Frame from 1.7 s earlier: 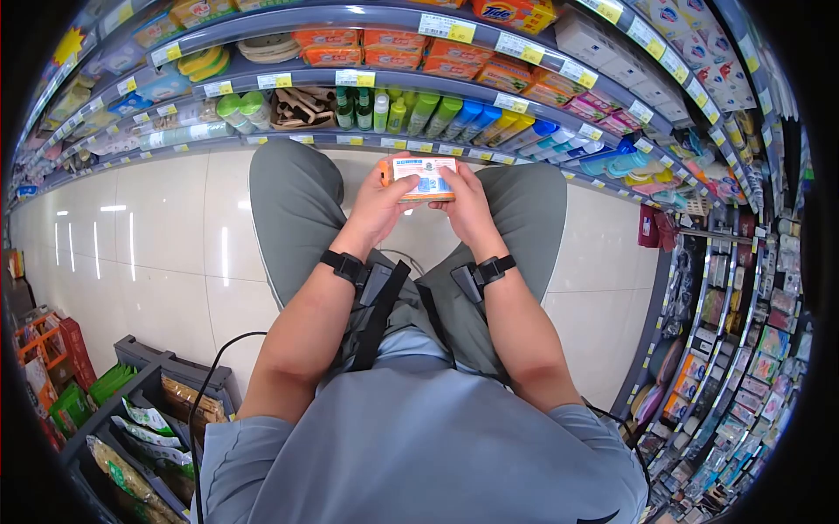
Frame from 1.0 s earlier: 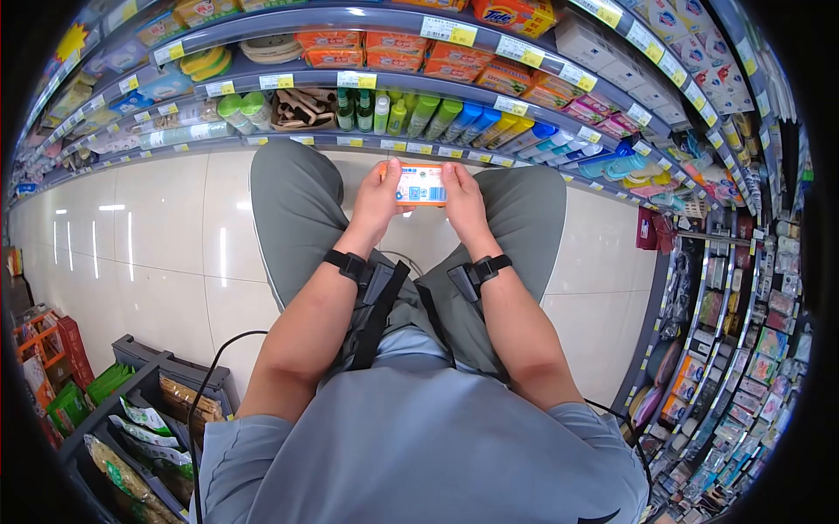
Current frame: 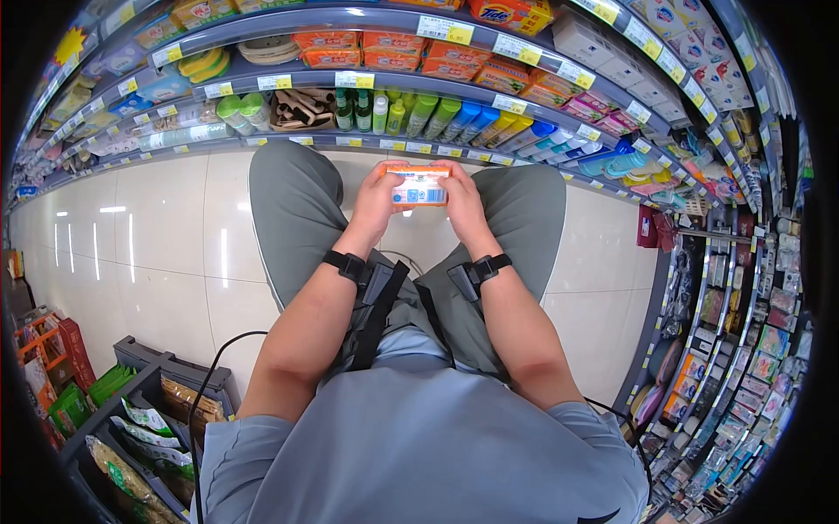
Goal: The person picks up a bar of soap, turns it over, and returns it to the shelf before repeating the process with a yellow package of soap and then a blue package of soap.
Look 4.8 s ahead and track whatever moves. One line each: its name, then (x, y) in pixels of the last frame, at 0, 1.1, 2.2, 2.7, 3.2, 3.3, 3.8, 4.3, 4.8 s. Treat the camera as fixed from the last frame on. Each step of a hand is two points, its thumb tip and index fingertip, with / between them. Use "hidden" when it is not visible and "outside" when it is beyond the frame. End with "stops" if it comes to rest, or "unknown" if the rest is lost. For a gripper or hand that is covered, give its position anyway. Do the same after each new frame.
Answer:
left hand: (399, 177)/(407, 167) (396, 179)/(409, 164) (419, 197)/(410, 159) (408, 194)/(407, 155) (397, 186)/(398, 144) (397, 185)/(399, 145) (399, 170)/(405, 153) (401, 172)/(405, 157) (421, 183)/(408, 160)
right hand: (443, 179)/(432, 169) (443, 180)/(431, 166) (429, 196)/(436, 154) (437, 191)/(438, 152) (453, 184)/(440, 149) (454, 184)/(441, 149) (448, 177)/(435, 157) (438, 173)/(433, 167) (427, 178)/(432, 168)

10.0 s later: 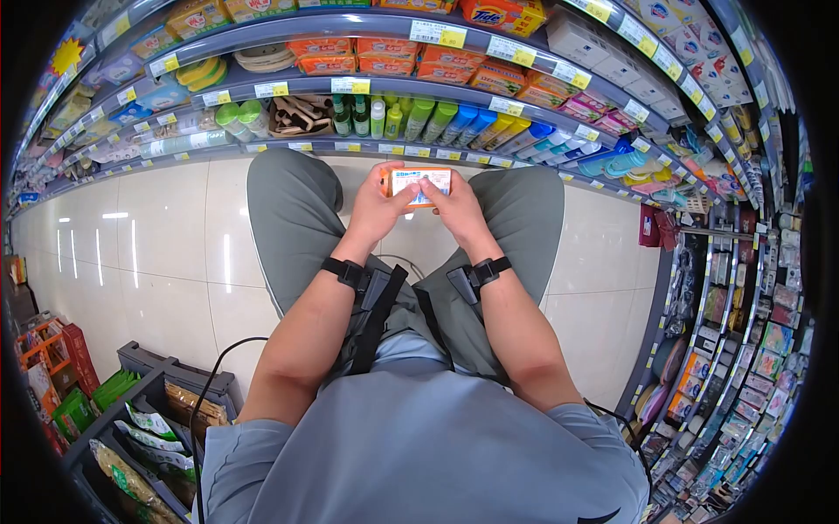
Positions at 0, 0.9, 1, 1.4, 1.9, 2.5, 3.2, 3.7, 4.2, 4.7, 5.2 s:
orange soap bar with white label: (419, 186) (422, 183) (422, 183) (423, 181) (428, 180) (528, 94) (526, 81) (508, 73) hidden hidden hidden
left hand: (417, 187)/(404, 167) (389, 181)/(406, 159) (392, 182)/(406, 158) (413, 188)/(411, 166) (424, 190)/(413, 175) (519, 106)/(535, 86) (512, 88)/(531, 76) (511, 79)/(506, 77) (516, 75)/(510, 70) (509, 82)/(501, 82) (509, 91)/(503, 79)
right hand: (423, 179)/(429, 179) (433, 173)/(433, 174) (434, 172)/(432, 175) (436, 169)/(415, 194) (464, 161)/(435, 173) (528, 149)/(510, 136) (526, 142)/(501, 130) (521, 141)/(497, 128) (515, 138)/(493, 127) (513, 137)/(491, 125) (508, 142)/(487, 131)

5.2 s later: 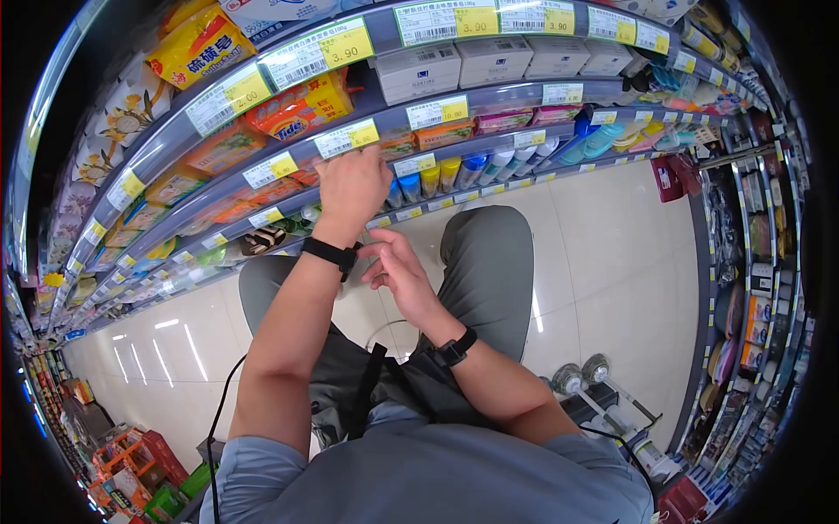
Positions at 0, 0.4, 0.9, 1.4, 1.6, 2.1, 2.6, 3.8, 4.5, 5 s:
left hand: (383, 169)/(372, 158) (413, 169)/(409, 132) (423, 157)/(428, 132) (426, 143)/(423, 136) (428, 138)/(422, 132) (432, 141)/(419, 137) (393, 147)/(388, 134) (362, 158)/(361, 159) (369, 162)/(364, 163) (372, 167)/(366, 162)
right hand: (385, 247)/(370, 235) (390, 240)/(377, 235) (395, 235)/(383, 230) (396, 237)/(387, 228) (393, 237)/(383, 235) (385, 239)/(380, 244) (394, 227)/(403, 214) (440, 150)/(458, 127) stops

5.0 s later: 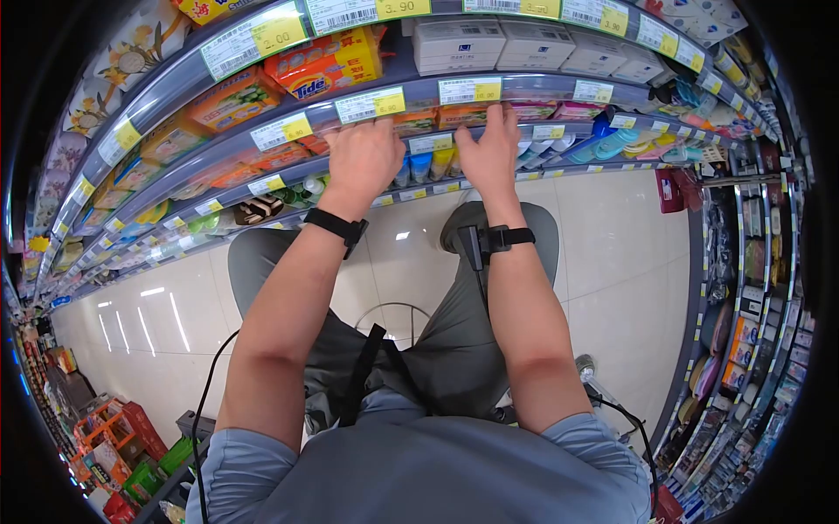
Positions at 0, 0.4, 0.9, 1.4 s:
left hand: (391, 140)/(384, 134) (418, 134)/(407, 123) (439, 132)/(425, 124) (441, 140)/(429, 119)
right hand: (465, 129)/(487, 105) (463, 130)/(486, 103) (465, 126)/(498, 99) (468, 124)/(504, 100)

